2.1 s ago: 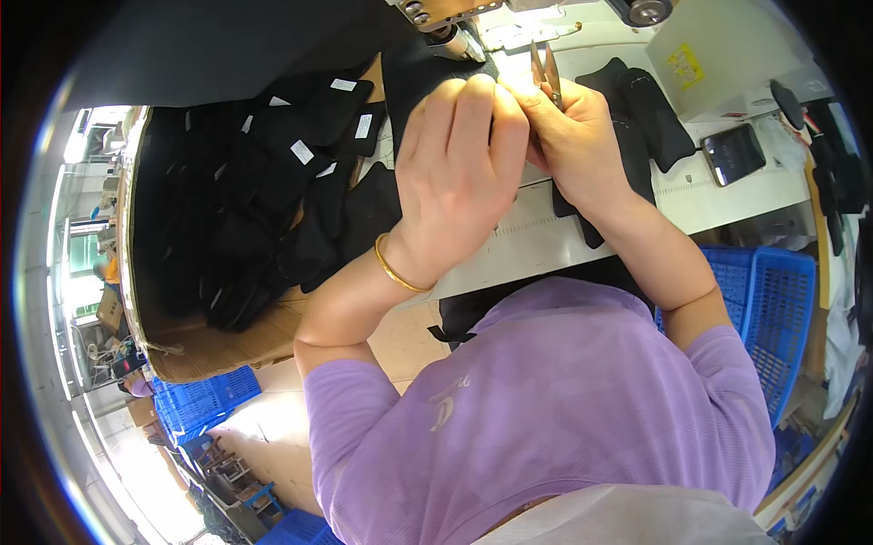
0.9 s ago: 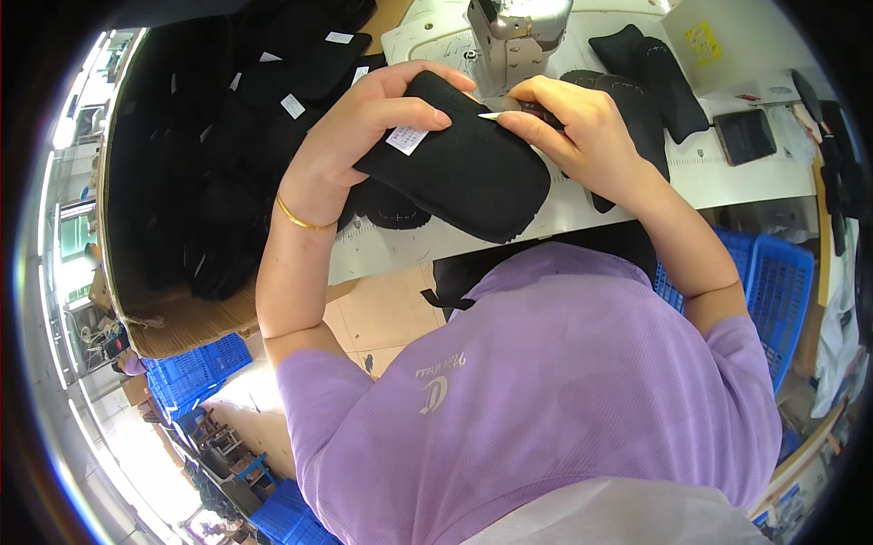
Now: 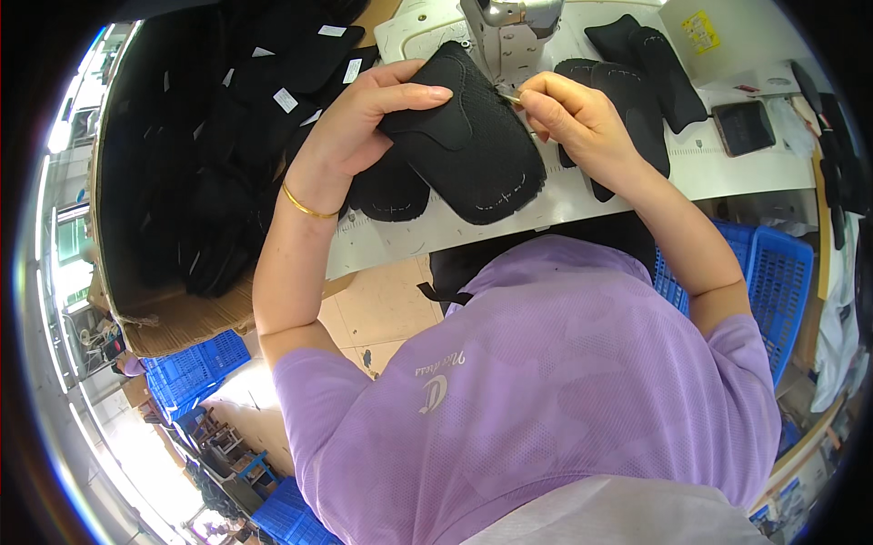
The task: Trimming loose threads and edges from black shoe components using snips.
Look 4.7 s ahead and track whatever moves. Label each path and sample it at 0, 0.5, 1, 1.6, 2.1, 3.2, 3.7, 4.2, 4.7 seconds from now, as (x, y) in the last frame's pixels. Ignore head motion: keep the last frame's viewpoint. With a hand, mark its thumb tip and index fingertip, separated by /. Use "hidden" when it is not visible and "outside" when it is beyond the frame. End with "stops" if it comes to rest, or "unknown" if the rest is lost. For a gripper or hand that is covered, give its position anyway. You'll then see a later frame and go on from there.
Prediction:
metal thread snips: (513, 98) (573, 87) (567, 71) (556, 46) (564, 45) (549, 18) (565, 11) (561, 11) (580, 23)
black padded shoe tongue: (464, 136) (539, 142) hidden hidden hidden hidden hidden hidden hidden
black padded shoe tongue: (390, 188) (390, 188) (426, 131) (445, 43) (467, 4) outside outside outside outside
left hand: (433, 90)/(455, 81) (457, 126)/(447, 95) (416, 127)/(416, 84) outside (452, 64)/(468, 41) (462, 43)/(474, 6) (497, 73)/(509, 48) (483, 39)/(493, 20) (507, 54)/(516, 22)
right hand: (521, 96)/(516, 111) (551, 107)/(547, 109) (547, 82)/(534, 86) (518, 51)/(526, 104) (523, 48)/(541, 114) (503, 16)/(508, 73) (522, 9)/(526, 62) (521, 10)/(519, 65) (542, 19)/(512, 45)

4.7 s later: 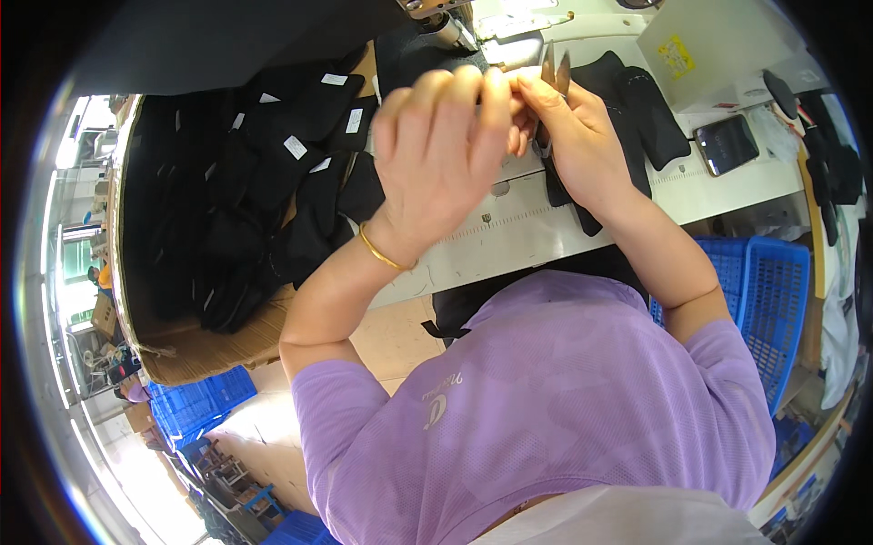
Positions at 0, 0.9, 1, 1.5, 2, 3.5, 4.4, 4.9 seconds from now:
metal thread snips: (555, 74) (539, 234) (547, 172) (510, 140) hidden (527, 107) (531, 66) (534, 61)
black padded shoe tongue: (420, 60) (462, 185) (470, 147) (473, 188) (574, 50) hidden hidden hidden
black padded shoe tongue: (360, 191) (360, 191) (360, 191) (360, 191) (385, 198) (442, 80) (389, 71) (436, 80)
left hand: (490, 110)/(495, 82) (447, 153)/(463, 135) (430, 121)/(448, 112) (440, 164)/(457, 144) (381, 204)/(356, 144) (429, 116)/(453, 92) (475, 98)/(462, 71) (477, 125)/(475, 114)
right hand: (520, 75)/(495, 101) (513, 233)/(512, 189) (509, 190)/(515, 169) (517, 149)/(511, 151) (622, 38)/(626, 50) (492, 111)/(512, 158) (493, 69)/(497, 121) (497, 70)/(500, 118)

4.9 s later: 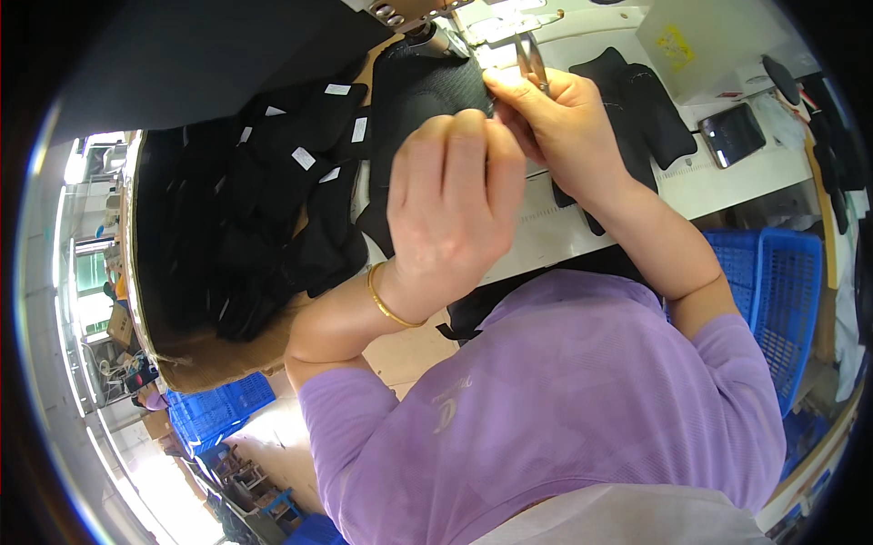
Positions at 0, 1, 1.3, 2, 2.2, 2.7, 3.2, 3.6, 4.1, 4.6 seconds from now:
metal thread snips: (531, 63) (544, 69) (530, 145) (537, 203) (552, 169) (535, 169) (545, 156) (553, 145) (527, 115) (526, 114)
black padded shoe tongue: (426, 93) (443, 78) (418, 115) (455, 181) (464, 178) (485, 209) hidden hidden hidden hidden
black padded shoe tongue: (401, 231) (401, 231) (401, 231) (401, 231) (401, 231) (401, 231) (415, 187) (458, 161) (438, 108) (432, 99)
left hand: (477, 130)/(473, 120) (476, 101)/(464, 76) (431, 127)/(434, 93) (435, 146)/(458, 133) (429, 149)/(445, 139) (461, 176)/(472, 167) (406, 215)/(404, 166) (460, 168)/(441, 92) (383, 46)/(401, 36) (432, 119)/(448, 98)
right hand: (494, 74)/(501, 122) (514, 75)/(491, 104) (517, 124)/(510, 140) (515, 210)/(524, 184) (524, 149)/(522, 166) (513, 184)/(516, 188) (568, 72)/(586, 97) (520, 155)/(521, 165) (501, 120)/(515, 161) (496, 118)/(517, 167)

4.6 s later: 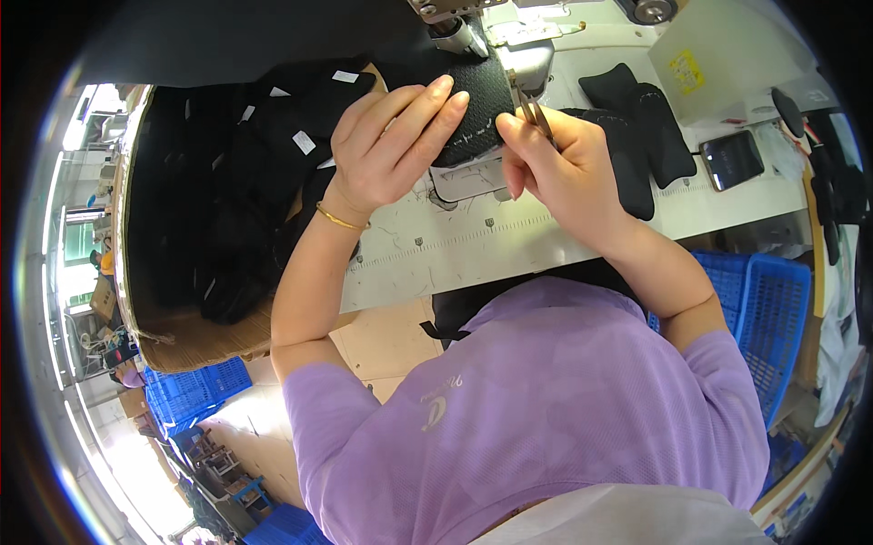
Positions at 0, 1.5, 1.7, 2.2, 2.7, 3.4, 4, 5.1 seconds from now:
metal thread snips: (535, 119) (549, 73) (553, 73) (550, 71) (556, 154) (524, 230) (507, 160) (546, 149)
black padded shoe tongue: (450, 93) (440, 93) (436, 77) (414, 59) (437, 74) (461, 193) (472, 210) hidden
left hand: (440, 115)/(459, 95) (489, 138)/(491, 126) (492, 131)/(500, 102) (491, 104)/(495, 79) (435, 107)/(439, 77) (441, 145)/(460, 142) (456, 168)/(473, 165) (427, 81)/(434, 57)
right hand: (504, 120)/(520, 170) (510, 76)/(518, 129) (513, 76)/(521, 126) (517, 74)/(514, 118) (537, 117)/(512, 138) (510, 252)/(511, 201) (516, 162)/(510, 176) (515, 152)/(525, 159)

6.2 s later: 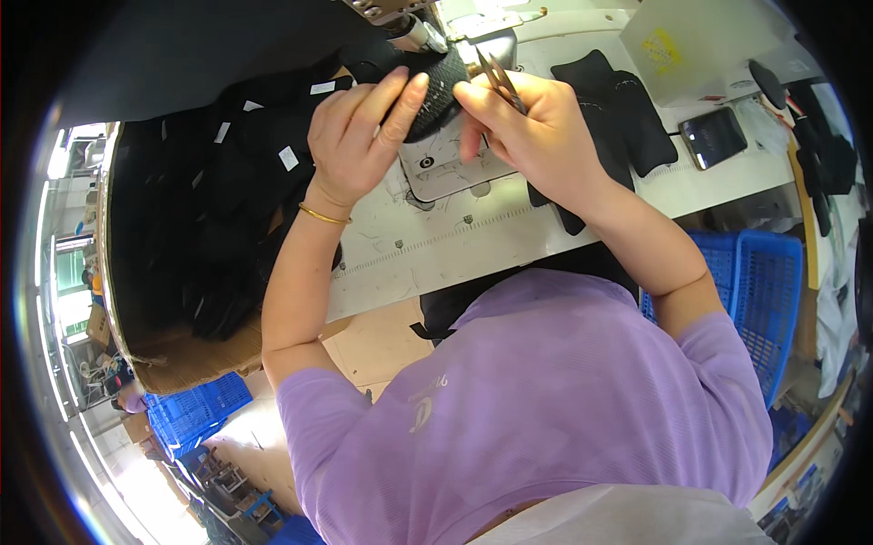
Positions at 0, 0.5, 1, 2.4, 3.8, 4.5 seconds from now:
metal thread snips: (502, 84) (510, 73) (506, 67) (532, 148) (521, 120) (583, 111)
black padded shoe tongue: (416, 82) (388, 66) (406, 85) (390, 91) (446, 189) (555, 161)
left hand: (400, 103)/(425, 77) (431, 111)/(435, 76) (440, 130)/(428, 118) (396, 103)/(398, 78) (410, 167)/(423, 146) (420, 133)/(413, 116)
right hand: (467, 91)/(476, 141) (468, 74)/(472, 125) (468, 72)/(472, 123) (500, 114)/(484, 141) (513, 130)/(497, 132) (573, 134)/(571, 132)

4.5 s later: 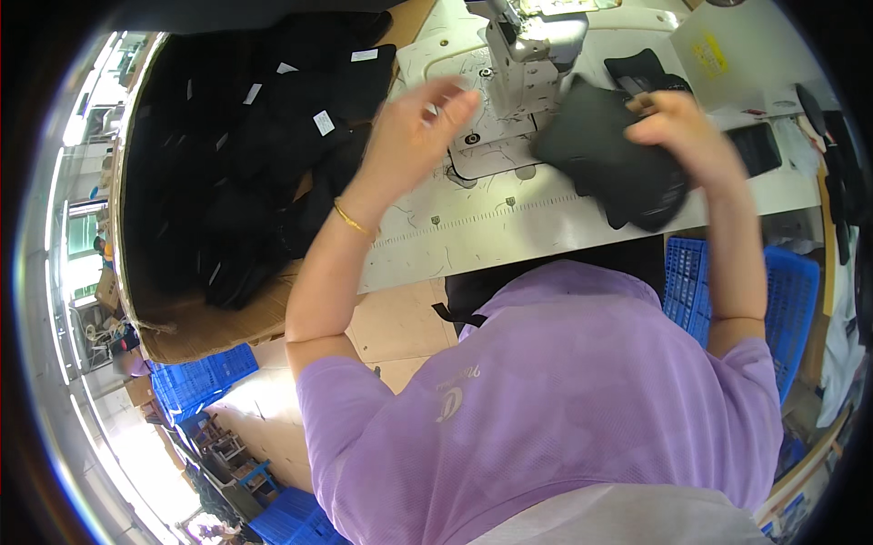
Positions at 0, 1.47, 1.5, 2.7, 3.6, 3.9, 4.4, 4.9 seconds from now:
metal thread snips: (641, 106) (583, 100) (580, 105) (580, 53) (590, 44) (589, 45) (582, 113) (531, 134)
black padded shoe tongue: hidden (488, 78) (489, 73) (439, 24) (457, 29) (450, 18) (491, 48) (494, 184)
left hand: (472, 105)/(463, 88) (474, 21)/(471, 12) (471, 23)/(463, 8) (514, 79)/(503, 41) (517, 82)/(530, 63) (516, 71)/(525, 47) (479, 59)/(491, 27) (474, 138)/(498, 121)
right hand: (630, 128)/(626, 126) (553, 84)/(551, 118) (549, 89)/(552, 126) (539, 49)/(536, 96) (551, 44)/(550, 91) (551, 45)/(543, 89) (574, 80)/(537, 112) (532, 141)/(543, 127)

